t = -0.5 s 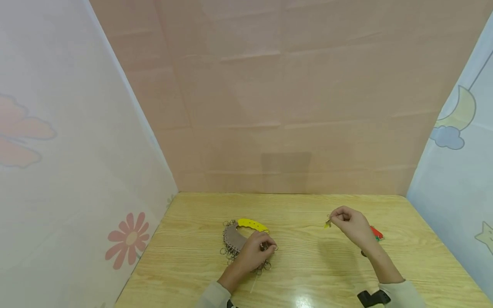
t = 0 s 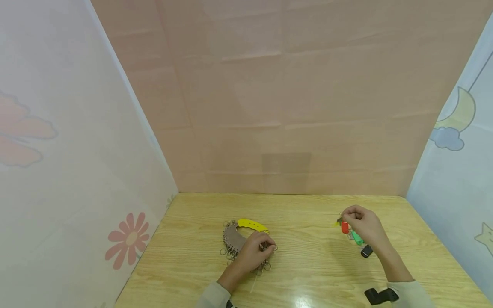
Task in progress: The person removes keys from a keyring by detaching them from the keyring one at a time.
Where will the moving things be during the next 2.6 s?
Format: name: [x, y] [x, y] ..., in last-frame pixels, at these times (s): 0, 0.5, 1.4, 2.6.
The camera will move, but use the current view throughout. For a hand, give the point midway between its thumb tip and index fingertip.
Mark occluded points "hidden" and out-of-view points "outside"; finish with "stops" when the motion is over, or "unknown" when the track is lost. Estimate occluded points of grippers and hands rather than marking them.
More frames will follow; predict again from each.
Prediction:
small brass key: [340, 221] [350, 221] [353, 229] [358, 230]
right hand: [349, 217] [360, 217] [368, 229] [369, 238]

